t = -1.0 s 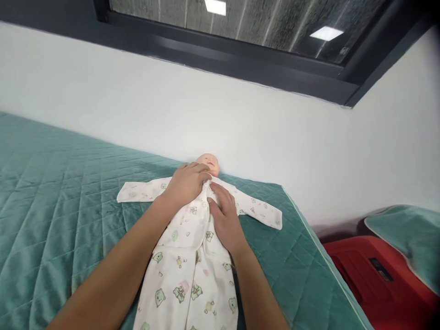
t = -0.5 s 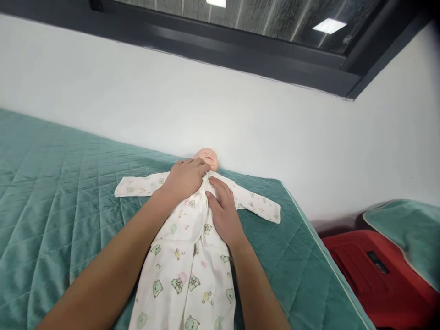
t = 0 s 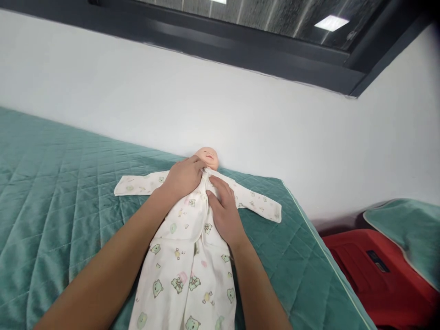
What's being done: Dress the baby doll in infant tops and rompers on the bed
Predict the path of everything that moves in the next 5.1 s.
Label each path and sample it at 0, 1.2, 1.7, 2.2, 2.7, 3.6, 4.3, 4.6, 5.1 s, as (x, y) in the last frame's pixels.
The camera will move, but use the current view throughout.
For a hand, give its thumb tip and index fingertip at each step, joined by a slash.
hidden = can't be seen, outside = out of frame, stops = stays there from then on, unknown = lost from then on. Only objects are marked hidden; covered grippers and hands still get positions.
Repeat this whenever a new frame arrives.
white patterned infant top: (202, 201) (202, 201) (202, 203) (200, 203) (203, 203) (200, 202) (197, 209) stops
left hand: (198, 169)/(207, 169) (207, 166)/(206, 170) (202, 166)/(205, 171) (204, 180)/(205, 182) (204, 179)/(205, 181) (206, 177)/(206, 177) (197, 197)/(200, 201) (193, 201)/(202, 198) (196, 203)/(196, 207)
right hand: (209, 191)/(208, 177) (209, 191)/(208, 177) (211, 191)/(212, 181) (207, 190)/(211, 189) (211, 182)/(210, 185) (200, 188)/(205, 179) (198, 208)/(205, 212) (201, 208)/(210, 218) (202, 207)/(206, 211)

